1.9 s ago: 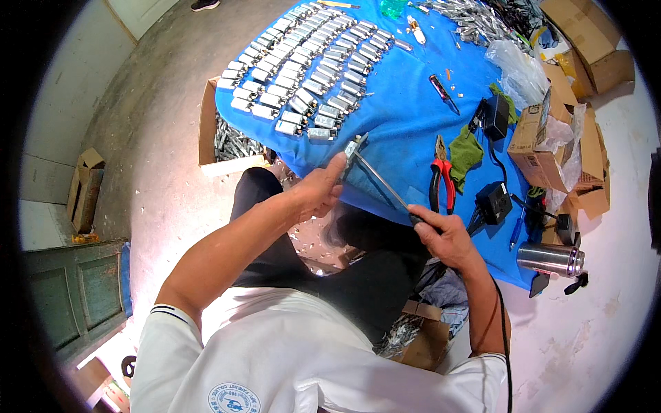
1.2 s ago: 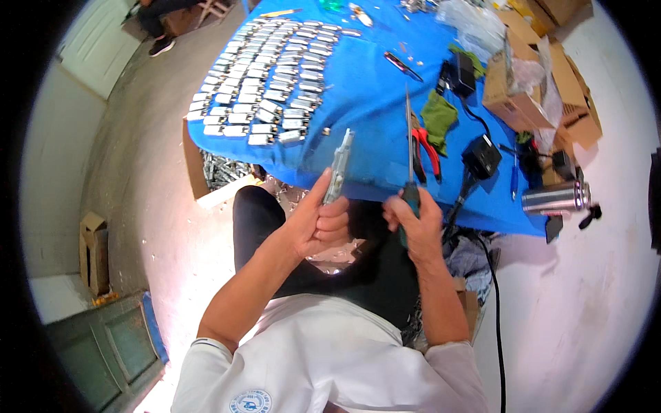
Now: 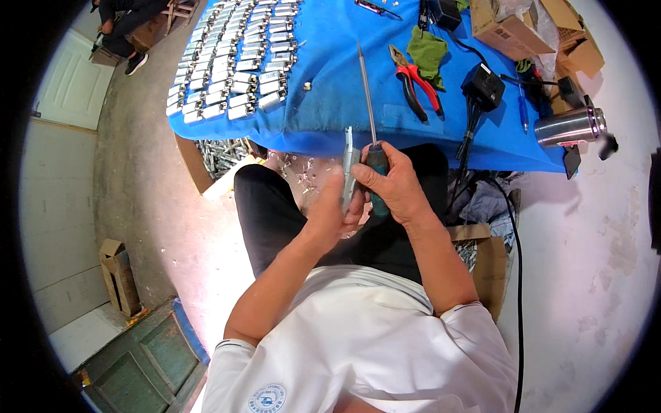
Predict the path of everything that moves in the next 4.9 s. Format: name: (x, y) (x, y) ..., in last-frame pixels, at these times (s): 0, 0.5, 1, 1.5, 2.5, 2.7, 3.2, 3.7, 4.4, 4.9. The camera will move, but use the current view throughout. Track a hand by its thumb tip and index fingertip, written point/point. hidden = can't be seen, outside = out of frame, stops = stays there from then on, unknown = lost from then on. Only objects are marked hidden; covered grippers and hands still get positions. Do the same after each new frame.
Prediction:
long screwdriver with teal handle: (373, 130) (353, 130) (355, 73) (398, 141) (416, 177) (416, 177) (416, 177) (413, 178) stops
long silver metal hinge part: (349, 171) (363, 183) (358, 150) (341, 119) (346, 121) stops
left hand: (334, 164)/(352, 208) (312, 156)/(334, 199) (325, 143)/(328, 176) (318, 125)/(323, 153) (328, 129)/(328, 155) (326, 127)/(327, 156) (332, 126)/(329, 154) (333, 128)/(333, 155) (333, 131)/(335, 157) (324, 131)/(331, 160)
right hand: (354, 169)/(361, 164) (368, 177)/(367, 166) (368, 114)/(372, 100) (424, 178)/(422, 148) (439, 213)/(439, 186) (441, 214)/(439, 186) (440, 215)/(438, 188) (436, 214)/(436, 188) stops

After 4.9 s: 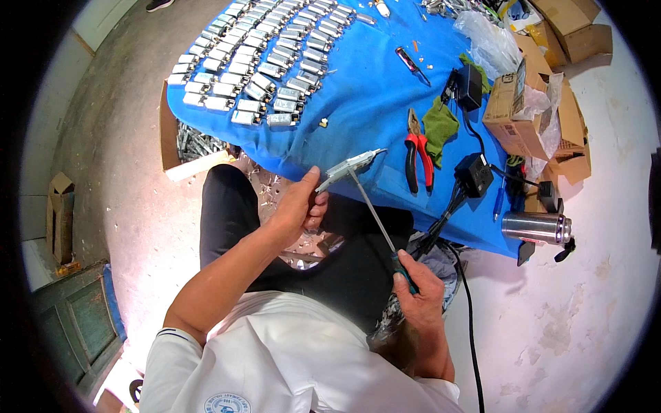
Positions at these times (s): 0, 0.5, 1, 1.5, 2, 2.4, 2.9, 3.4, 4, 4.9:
long screwdriver with teal handle: (386, 236) (385, 236) (385, 240) (385, 241) (386, 241) (386, 242) (408, 226) (362, 182) (319, 247) (408, 167)
long silver metal hinge part: (347, 168) (349, 169) (349, 169) (344, 169) (350, 171) (352, 173) (355, 183) (343, 211) (343, 257) (352, 215)
left hand: (319, 169)/(316, 199) (328, 175)/(316, 202) (327, 173)/(313, 200) (324, 168)/(315, 199) (329, 173)/(313, 202) (334, 178)/(319, 201) (338, 197)/(329, 217) (315, 212)/(317, 243) (336, 239)/(327, 262) (329, 216)/(328, 241)
right hand: (400, 277)/(402, 254) (398, 277)/(403, 255) (400, 282)/(403, 259) (398, 282)/(402, 258) (399, 282)/(404, 259) (400, 283)/(403, 260) (379, 249)/(381, 243) (355, 236)/(355, 213) (371, 264)/(356, 240) (377, 205)/(381, 193)

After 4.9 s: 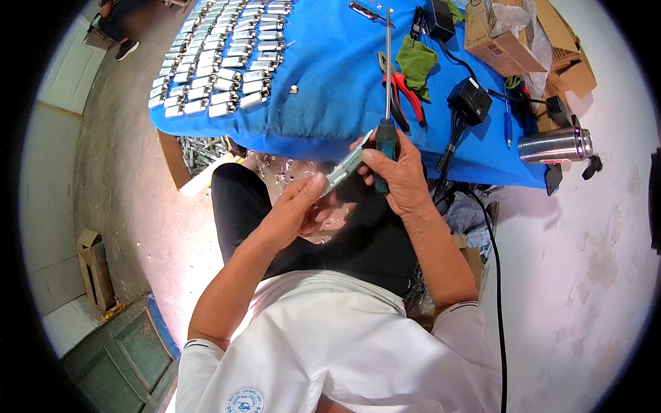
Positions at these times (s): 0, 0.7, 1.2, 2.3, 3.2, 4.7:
long screwdriver with teal handle: (388, 105) (395, 157) (398, 177) (394, 177) (386, 176) (368, 179)
long silver metal hinge part: (345, 168) (324, 126) (327, 122) (329, 122) (325, 118) (319, 115)
left hand: (321, 175)/(330, 202) (311, 126)/(317, 156) (317, 126)/(322, 157) (320, 128)/(324, 157) (316, 124)/(323, 157) (312, 121)/(314, 158)
right hand: (367, 151)/(370, 140) (422, 198)/(424, 170) (432, 218)/(431, 193) (430, 217)/(424, 190) (416, 218)/(410, 193) (388, 211)/(385, 191)

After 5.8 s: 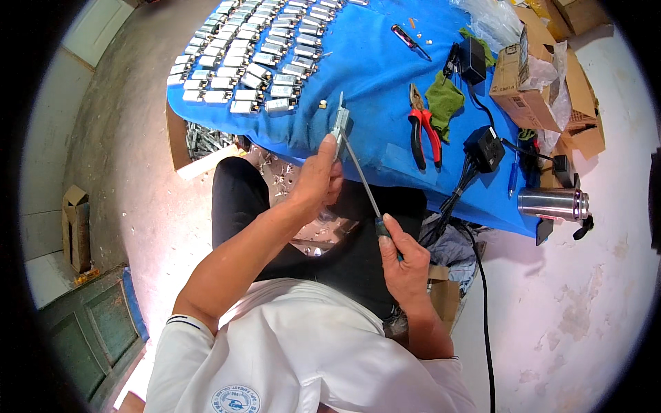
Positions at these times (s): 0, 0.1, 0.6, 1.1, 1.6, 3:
right hand: (385, 238)/(389, 216) (391, 237)/(388, 218) (379, 234)/(385, 212) (376, 232)/(382, 211) (379, 234)/(382, 213) (370, 244)/(373, 218)

